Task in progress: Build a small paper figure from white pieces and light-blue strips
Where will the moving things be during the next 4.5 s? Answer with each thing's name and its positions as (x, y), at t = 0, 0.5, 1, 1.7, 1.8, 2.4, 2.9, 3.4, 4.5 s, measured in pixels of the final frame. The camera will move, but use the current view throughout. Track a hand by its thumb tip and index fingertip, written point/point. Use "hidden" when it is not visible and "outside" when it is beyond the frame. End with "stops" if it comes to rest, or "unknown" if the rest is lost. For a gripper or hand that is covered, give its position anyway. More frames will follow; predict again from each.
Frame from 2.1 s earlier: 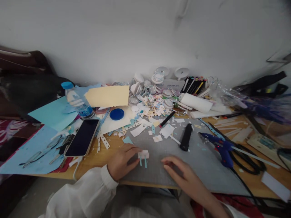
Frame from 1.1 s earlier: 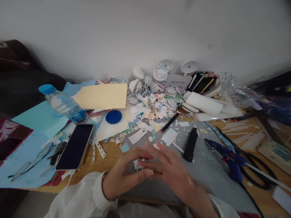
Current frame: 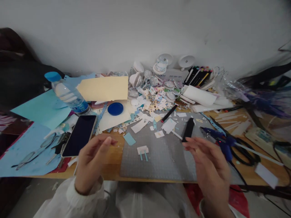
white paper figure with light-blue legs: (143, 151) (143, 151) (150, 138) stops
small light-blue paper rectangle: (130, 139) (130, 139) (130, 137) (140, 140) (143, 143) (150, 154) (151, 154) (148, 148) (147, 157)
left hand: (109, 139)/(113, 142) (111, 136)/(112, 136) (126, 138)/(127, 133) (134, 139)/(132, 140) (138, 143)/(134, 143) (146, 151)/(145, 148) (144, 150)/(144, 147) (140, 146)/(140, 143) (142, 151)/(145, 154)
right hand: (198, 151)/(196, 139) (152, 151)/(148, 148) (154, 139)/(152, 139) (183, 151)/(179, 148) (173, 151)/(169, 146) (157, 154)/(155, 154) (157, 153)/(160, 158) (173, 145)/(174, 158) (153, 156)/(150, 159)

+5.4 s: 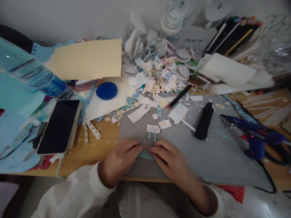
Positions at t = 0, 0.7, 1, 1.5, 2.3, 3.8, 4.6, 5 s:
small light-blue paper rectangle: (146, 154) (148, 155) (147, 155) (147, 155) (152, 156) (145, 159) (145, 160) (146, 162)
black utility knife: (204, 121) (204, 121) (204, 121) (204, 121) (204, 121) (201, 117) (219, 124) (194, 155)
left hand: (139, 151)/(146, 150) (141, 154)/(144, 150) (139, 156)/(144, 151) (137, 156)/(144, 151) (138, 161)/(145, 151) (146, 177)/(149, 160) (144, 174)/(148, 159) (141, 162)/(147, 156)
right hand: (153, 154)/(147, 154) (155, 154)/(149, 155) (156, 155)/(148, 153) (156, 158)/(147, 154) (167, 165)/(157, 158) (194, 120)/(207, 115) (223, 134)/(223, 112) (198, 166)/(189, 145)

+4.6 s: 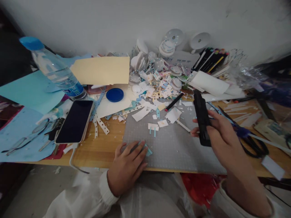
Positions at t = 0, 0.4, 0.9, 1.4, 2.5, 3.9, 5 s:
black utility knife: (202, 118) (186, 143) (193, 154) (186, 168) (174, 165) (174, 160) (173, 159)
left hand: (146, 161)/(150, 150) (145, 150)/(149, 146) (145, 155)/(149, 146) (144, 155)/(150, 147) (143, 154)/(150, 146) (142, 157)/(150, 146) (142, 156)/(149, 145)
right hand: (205, 125)/(205, 110) (189, 151)/(183, 138) (193, 166)/(190, 149) (192, 177)/(185, 160) (182, 173)/(172, 161) (182, 168)/(171, 157) (181, 168)/(171, 157)

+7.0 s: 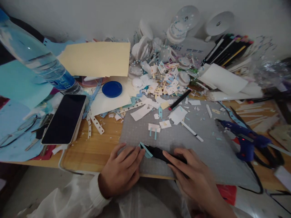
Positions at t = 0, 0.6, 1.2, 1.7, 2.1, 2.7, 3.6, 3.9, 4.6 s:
small light-blue paper rectangle: (147, 153) (148, 153) (146, 152) (144, 150) (135, 139) stops
thin light-blue paper strip: (146, 149) (146, 149) (146, 149) (146, 141) (136, 129) (137, 127) (140, 131) (152, 137) (160, 129)
black utility knife: (164, 155) (163, 153) (163, 149) (181, 157) (212, 147) (207, 135) (206, 136) (210, 140) (210, 140)
left hand: (139, 164)/(147, 151) (141, 166)/(148, 152) (140, 166)/(147, 153) (138, 161)/(146, 152) (131, 140)/(135, 134) (129, 127)/(132, 127) (131, 134)/(133, 138) (141, 137)/(140, 142) (156, 132)/(156, 131)
right hand: (172, 164)/(162, 152) (172, 160)/(161, 149) (170, 158)/(162, 145) (188, 168)/(182, 156) (214, 156)/(218, 143) (209, 144)/(215, 135) (206, 143)/(213, 133) (228, 175)/(232, 166) (159, 130)/(161, 135)

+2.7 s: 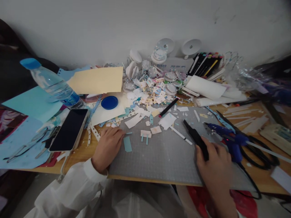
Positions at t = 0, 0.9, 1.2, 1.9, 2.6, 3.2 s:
thin light-blue paper strip: (129, 134) (128, 135) (135, 139) (144, 133) stops
left hand: (123, 134)/(126, 134) (122, 139)/(124, 143) (129, 140)/(129, 146) (143, 136)/(144, 136) (142, 137)/(144, 138) (141, 138)/(144, 139)
right hand: (197, 147)/(202, 138) (195, 146)/(200, 136) (204, 171)/(197, 158) (146, 135)/(148, 139) (147, 138)/(144, 137) (147, 138)/(144, 139)

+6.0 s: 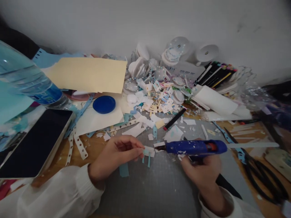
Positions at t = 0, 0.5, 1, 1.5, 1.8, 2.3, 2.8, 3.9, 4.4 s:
white paper figure with light-blue legs: (149, 153) (149, 153) (149, 153) (149, 153) (149, 153) (149, 153) (149, 153) (156, 161) (159, 171)
thin light-blue paper strip: (146, 151) (147, 151) (147, 152) (147, 152) (147, 149) (144, 142) (142, 139) (147, 149) (153, 158)
blue hot glue gun: (195, 148) (195, 152) (195, 152) (193, 152) (199, 154) (256, 154) (242, 157) stops
left hand: (144, 150)/(144, 150) (144, 149)/(144, 149) (145, 151)/(146, 150) (145, 150)/(145, 149) (144, 149)/(145, 148) (143, 144)/(142, 141) (143, 143)/(138, 141) (145, 151)/(143, 147) (146, 160)/(154, 161)
right hand: (183, 148)/(187, 145) (179, 150)/(186, 150) (179, 151)/(185, 147) (179, 150)/(185, 149) (182, 150)/(188, 152) (240, 157)/(262, 170) (222, 205)/(217, 196) (158, 159)/(160, 154) (159, 166)/(158, 159)

